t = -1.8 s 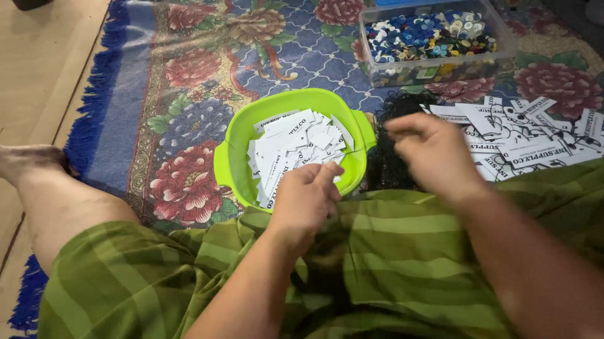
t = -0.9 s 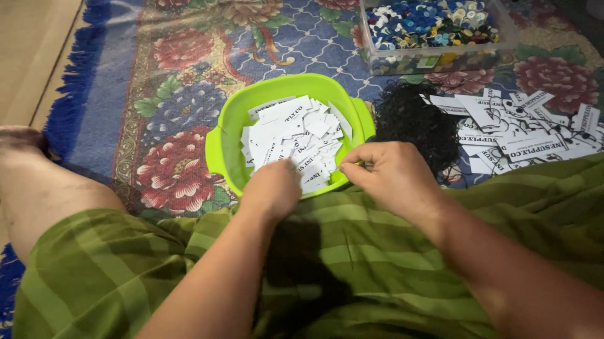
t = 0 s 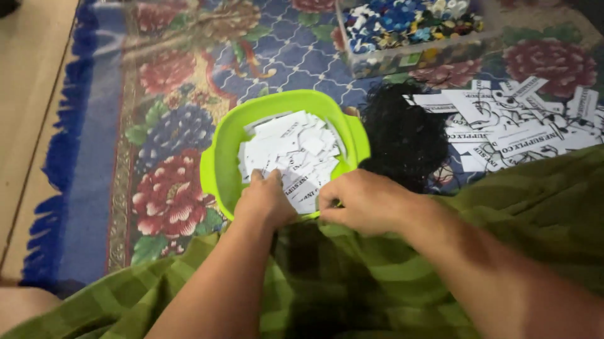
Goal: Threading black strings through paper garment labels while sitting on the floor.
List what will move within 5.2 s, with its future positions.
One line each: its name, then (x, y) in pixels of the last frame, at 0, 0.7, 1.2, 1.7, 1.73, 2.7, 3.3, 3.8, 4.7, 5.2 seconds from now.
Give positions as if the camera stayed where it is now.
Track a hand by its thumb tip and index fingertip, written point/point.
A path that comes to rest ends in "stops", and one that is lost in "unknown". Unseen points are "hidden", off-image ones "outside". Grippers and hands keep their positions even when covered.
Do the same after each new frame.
white printed paper label: hidden (287, 179) (292, 180) (286, 156) (285, 153) (322, 195) (319, 194) (322, 204) (339, 189) (319, 199)
black tag string: (322, 211) (324, 208) (329, 208) (328, 187) (327, 181) (322, 155) (322, 158) (309, 163) (316, 160) (311, 176)
left hand: (287, 212)/(277, 187) (285, 195)/(272, 184) (281, 196)/(275, 191) (287, 179)/(289, 185) (291, 181)/(293, 185) (313, 167)/(316, 157) (309, 161)/(315, 165) (303, 164)/(309, 171) (311, 164)/(318, 161) (301, 164)/(309, 169)
right hand: (325, 215)/(331, 221) (327, 214)/(331, 222) (333, 217)/(334, 222) (334, 192)/(331, 192) (335, 186)/(330, 186) (330, 162)/(322, 164) (330, 172)/(324, 178) (319, 170)/(311, 168) (327, 161)/(316, 157) (315, 182)/(305, 159)

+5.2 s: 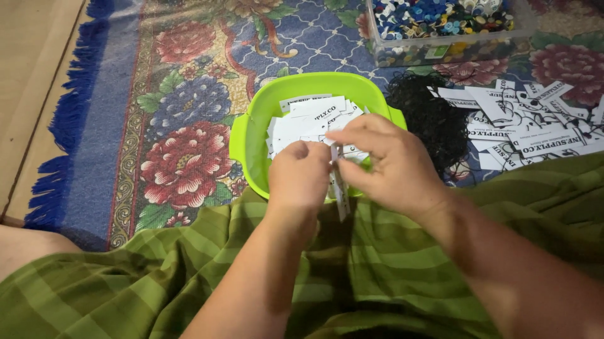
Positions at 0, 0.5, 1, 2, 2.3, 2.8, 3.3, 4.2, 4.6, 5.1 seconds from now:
white printed paper label: (339, 184) (343, 199) (312, 170) (339, 185) (349, 183) (328, 189) (338, 186) (340, 191) (336, 169) (329, 184)
black tag string: (332, 160) (353, 141) (353, 143) (344, 149) (350, 144) (329, 151) (348, 146) (352, 143) (340, 151) (329, 142)
left hand: (322, 148)/(329, 154) (359, 153)/(349, 150) (314, 134)/(318, 133) (332, 142)/(343, 149) (347, 156)/(342, 142) (335, 154)/(319, 147) (339, 149)/(342, 144) (352, 151)/(338, 150) (333, 150)/(329, 139) (335, 148)/(322, 141)
right hand: (337, 166)/(328, 141) (346, 153)/(347, 161) (375, 153)/(375, 153) (348, 152)/(345, 150) (356, 148)/(347, 148) (343, 154)/(347, 152) (347, 151)/(350, 153) (344, 152)/(347, 153) (345, 157)/(350, 160) (348, 157)/(344, 155)

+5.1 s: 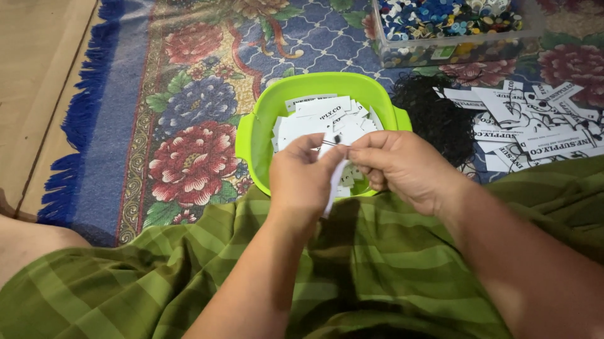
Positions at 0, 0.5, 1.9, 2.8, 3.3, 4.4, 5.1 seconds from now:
white printed paper label: (334, 184) (346, 175) (509, 80) hidden hidden hidden hidden
black tag string: (334, 142) (352, 144) (530, 97) hidden hidden hidden hidden
black tag string: hidden hidden hidden (393, 120) (385, 105) (397, 141) (374, 147)
left hand: (340, 147)/(327, 141) (342, 150)/(347, 145) (328, 175)/(315, 164) (349, 165)/(336, 134) (343, 158)/(351, 162) (363, 174)/(365, 181) (359, 161)/(363, 167)
right hand: (353, 157)/(349, 154) (352, 154)/(352, 154) (528, 111)/(515, 107) (397, 118)/(393, 107) (426, 101)/(428, 89) (445, 87)/(445, 75) (394, 126)/(384, 118)

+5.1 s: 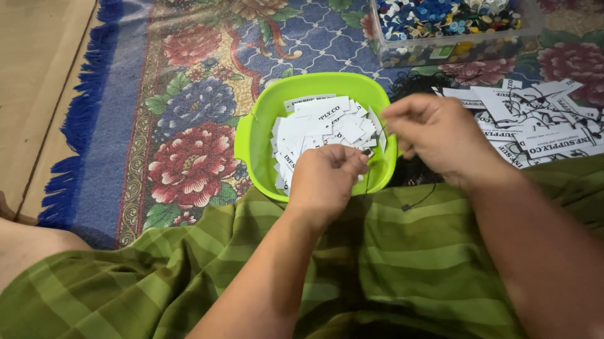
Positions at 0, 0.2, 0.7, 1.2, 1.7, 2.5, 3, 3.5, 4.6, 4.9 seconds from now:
black tag string: (375, 146) (397, 142) (352, 136) (359, 116) (384, 135) (378, 140) (382, 135) (353, 153) (361, 151) (370, 131)
left hand: (359, 161)/(364, 167) (395, 180)/(397, 184) (331, 125)/(338, 124) (354, 107)/(361, 104) (360, 132)/(369, 142) (364, 150)/(368, 156) (336, 159)/(337, 163) (346, 155)/(348, 162) (341, 168)/(339, 161) (333, 170)/(337, 152)
right hand: (394, 125)/(384, 118) (431, 98)/(429, 87) (370, 146)/(356, 135) (361, 178)/(364, 187) (418, 103)/(416, 90) (390, 111)/(385, 109) (414, 113)/(432, 91) (361, 160)/(351, 154) (363, 151)/(365, 152) (375, 137)/(373, 134)

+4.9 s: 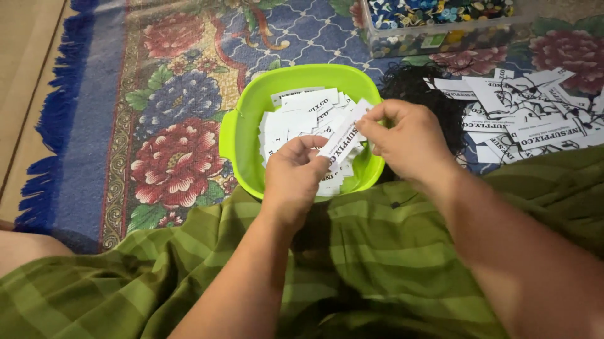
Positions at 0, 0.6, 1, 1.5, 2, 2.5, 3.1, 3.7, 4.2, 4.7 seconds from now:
white printed paper label: (346, 136) (342, 162) (342, 168) (338, 165) (362, 181) (328, 155) (338, 170) (332, 166) (339, 173) (337, 160)
black tag string: (359, 124) (351, 130) (343, 132) (332, 140) (344, 129) (356, 126) (341, 116) (340, 130) (341, 134) (342, 125)
left hand: (322, 165)/(326, 146) (337, 147)/(337, 137) (328, 141)/(338, 131) (325, 136)/(335, 144) (338, 127)/(329, 124) (309, 118)/(313, 116) (330, 130)/(333, 140) (326, 129)/(334, 131) (346, 140)/(335, 137) (331, 123)/(336, 127)
right hand: (364, 131)/(362, 127) (359, 132)/(355, 132) (349, 135)/(347, 137) (340, 141)/(333, 121) (345, 138)/(343, 136) (386, 127)/(387, 123) (365, 112)/(351, 100) (352, 139)/(352, 141) (348, 136)/(342, 141) (346, 134)/(345, 129)

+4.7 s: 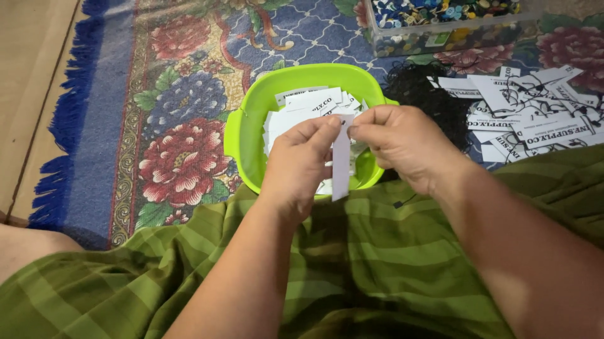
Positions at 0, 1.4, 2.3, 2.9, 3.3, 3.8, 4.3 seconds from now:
white printed paper label: (341, 158) (334, 169) (336, 170) (335, 170) (330, 174) (350, 123) (401, 105)
black tag string: (345, 123) (334, 127) (335, 126) (342, 127) (335, 130) (363, 125) (433, 95)
left hand: (334, 122)/(340, 125) (340, 128)/(330, 128) (348, 129)/(338, 126) (333, 130)/(344, 124) (350, 141)/(323, 122) (340, 131)/(329, 123) (349, 168)/(338, 160)
right hand: (349, 132)/(349, 128) (347, 133)/(350, 137) (347, 133)/(350, 137) (345, 137)/(346, 142) (346, 133)/(345, 137) (365, 124)/(364, 125) (436, 104)/(436, 108)

